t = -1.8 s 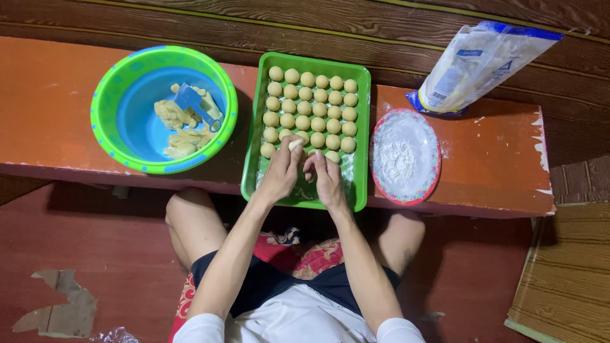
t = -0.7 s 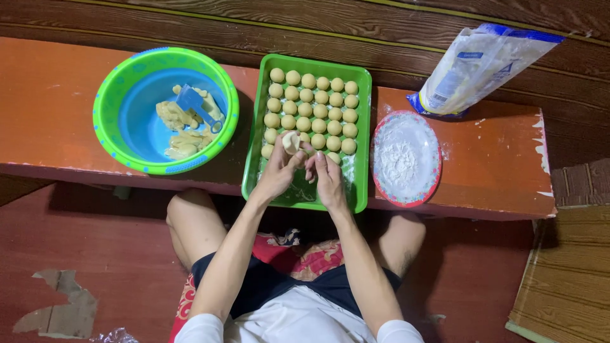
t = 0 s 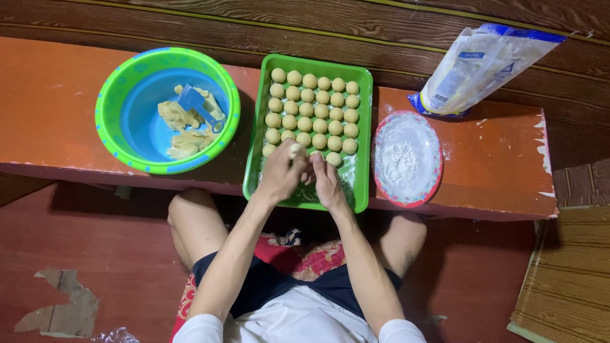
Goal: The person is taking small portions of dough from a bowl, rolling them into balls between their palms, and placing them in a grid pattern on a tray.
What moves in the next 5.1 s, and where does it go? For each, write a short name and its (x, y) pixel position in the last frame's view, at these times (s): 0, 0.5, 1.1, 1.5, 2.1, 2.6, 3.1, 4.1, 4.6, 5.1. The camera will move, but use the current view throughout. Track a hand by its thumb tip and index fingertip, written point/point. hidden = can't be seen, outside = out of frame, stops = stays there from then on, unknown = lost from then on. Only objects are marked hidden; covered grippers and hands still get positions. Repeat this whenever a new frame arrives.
small pale dough ball: (295, 150) (314, 157) (312, 165) (315, 161) (320, 159) (320, 162) (292, 151) hidden hidden hidden
left hand: (304, 156)/(300, 162) (319, 186)/(325, 146) (324, 175)/(323, 143) (324, 180)/(324, 154) (315, 164)/(323, 156) (326, 186)/(326, 148) (294, 150)/(302, 151) (290, 148)/(315, 121) (288, 163)/(321, 133) (276, 195)/(307, 142)
right hand: (316, 153)/(300, 169) (300, 162)/(311, 141) (319, 164)/(312, 172) (321, 153)/(311, 173) (296, 155)/(305, 150) (320, 159)/(307, 163) (312, 160)/(293, 177) (293, 217)/(300, 149) (286, 180)/(299, 132) (293, 180)/(302, 117)

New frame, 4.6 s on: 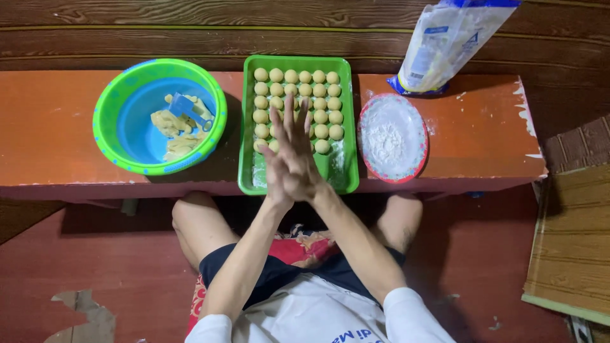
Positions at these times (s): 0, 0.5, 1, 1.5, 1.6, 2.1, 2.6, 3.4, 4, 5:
left hand: (267, 138)/(297, 111) (259, 168)/(283, 118) (231, 193)/(238, 127) (219, 129)/(272, 95) (221, 124)/(275, 94) (240, 130)/(294, 111) (228, 145)/(273, 111) (274, 142)/(274, 114) (259, 144)/(288, 117) (262, 150)/(257, 115)
right hand: (268, 155)/(273, 108) (273, 153)/(275, 95) (234, 215)/(231, 144) (250, 170)/(250, 108) (260, 165)/(269, 105) (245, 197)/(240, 126) (244, 200)/(238, 135) (313, 142)/(303, 113) (276, 157)/(274, 106) (246, 200)/(241, 144)

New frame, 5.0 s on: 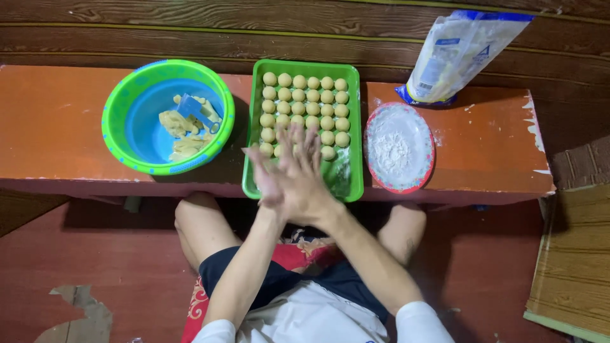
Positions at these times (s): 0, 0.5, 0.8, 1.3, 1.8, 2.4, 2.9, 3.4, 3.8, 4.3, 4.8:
small pale dough ball: hidden (285, 172) (288, 176) (306, 166) (303, 169) (303, 168) (300, 168) (303, 166) (306, 171) (359, 150) (344, 154)
left hand: (270, 159)/(267, 124) (250, 136)/(276, 115) (235, 144)/(285, 115) (275, 146)/(300, 146) (300, 163)/(307, 160) (302, 162)/(308, 158) (310, 166)/(310, 159) (295, 162)/(304, 162) (300, 165)/(307, 163) (290, 168)/(288, 158) (296, 175)/(293, 168)
right hand: (251, 208)/(249, 152) (281, 179)/(281, 157) (280, 186)/(285, 162) (294, 176)/(305, 151) (295, 180)/(306, 149) (298, 178)/(301, 152) (300, 177)/(302, 149) (296, 179)/(297, 155) (297, 184)/(301, 155) (350, 156)/(355, 141) (342, 157)/(339, 148)

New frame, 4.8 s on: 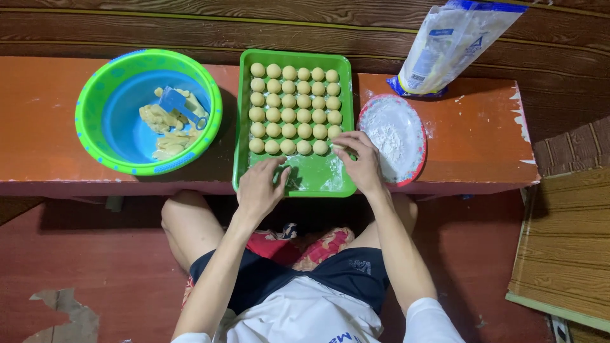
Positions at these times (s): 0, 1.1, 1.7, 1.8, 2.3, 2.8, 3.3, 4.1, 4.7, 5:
small pale dough ball: (338, 146) (336, 147) (336, 145) (335, 146) (335, 147) (336, 147) (335, 148) (322, 149) stops
blue plastic dough scraper: (177, 103) (177, 103) (177, 103) (177, 103) (177, 103) (177, 103) (177, 103) (166, 100) (155, 87) (149, 76)
large lump of yellow dough: (159, 117) (159, 117) (159, 117) (159, 117) (159, 117) (159, 117) (159, 117) (173, 120) (171, 113) (157, 108)
left hand: (289, 169)/(286, 161) (323, 151)/(313, 144) (301, 165)/(294, 160) (301, 164)/(292, 160) (300, 165)/(293, 160) (300, 165)/(292, 160) (301, 166)/(293, 160) (170, 132)/(153, 98) (179, 125)/(156, 107) (149, 100)/(153, 99)
right hand: (336, 149)/(333, 140) (334, 152)/(334, 142) (332, 148)/(338, 143) (333, 151)/(338, 144) (332, 152)/(337, 145) (333, 151)/(338, 143) (332, 150)/(338, 144) (180, 117)/(172, 96) (176, 106)/(167, 95) (170, 102)/(160, 81)

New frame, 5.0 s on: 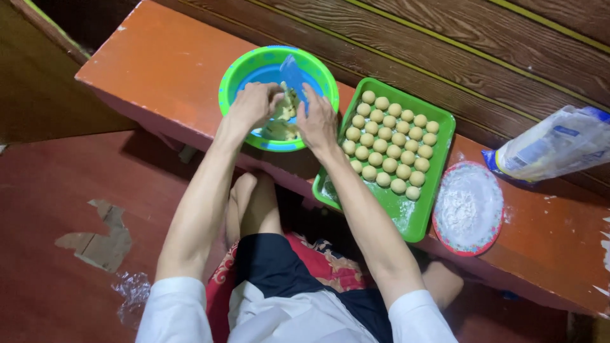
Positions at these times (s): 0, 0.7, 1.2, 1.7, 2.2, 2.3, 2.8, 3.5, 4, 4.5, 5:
blue plastic dough scraper: (295, 77) (302, 106) (301, 109) (300, 110) (305, 108) (308, 111) (306, 111) (307, 114) (301, 109) (300, 113) (317, 103)
large lump of yellow dough: (283, 103) (285, 115) (287, 117) (285, 115) (286, 113) (287, 111) (286, 110) (286, 107) (283, 104) stops
left hand: (281, 94)/(282, 94) (286, 117)/(286, 102) (287, 116)/(285, 117) (286, 112)/(283, 110) (287, 123)/(291, 103) (287, 121)/(291, 103) (288, 120)/(290, 105) (288, 120)/(290, 103) (285, 112)/(285, 96) (284, 106)/(279, 92) (280, 100)/(269, 88)
right hand: (303, 104)/(303, 84) (314, 138)/(316, 116) (308, 132)/(312, 115) (307, 135)/(310, 116) (308, 131)/(311, 114) (312, 136)/(313, 118) (310, 133)/(311, 116) (318, 134)/(319, 120) (308, 127)/(309, 116) (307, 134)/(309, 122) (317, 131)/(326, 108)

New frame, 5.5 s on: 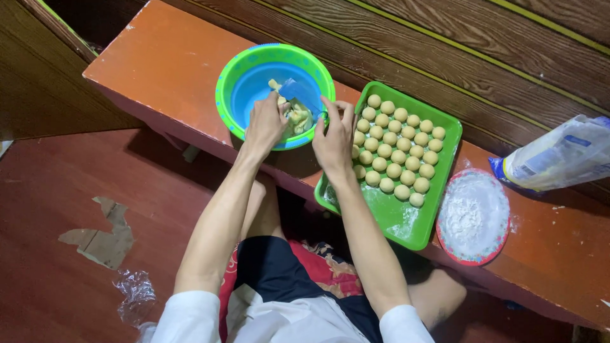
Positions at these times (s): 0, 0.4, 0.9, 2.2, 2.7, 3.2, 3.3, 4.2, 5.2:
small pale dough piece: hidden (286, 106) hidden (401, 184) (415, 187) (397, 177) (400, 181) (397, 184) (378, 170)
left hand: (289, 105)/(284, 112) (287, 108)/(287, 110) (285, 86)/(274, 122) (413, 173)/(427, 177) (418, 207)/(427, 180) (395, 167)/(392, 189) (395, 169)/(394, 192) (409, 191)/(412, 163) (387, 168)/(392, 177)
right hand: (322, 120)/(321, 98) (344, 147)/(342, 128) (393, 192)/(390, 178) (383, 191)/(404, 167) (414, 185)/(410, 179) (394, 188)/(401, 163) (392, 192)/(401, 166) (392, 189)/(399, 168) (412, 184)/(408, 174)

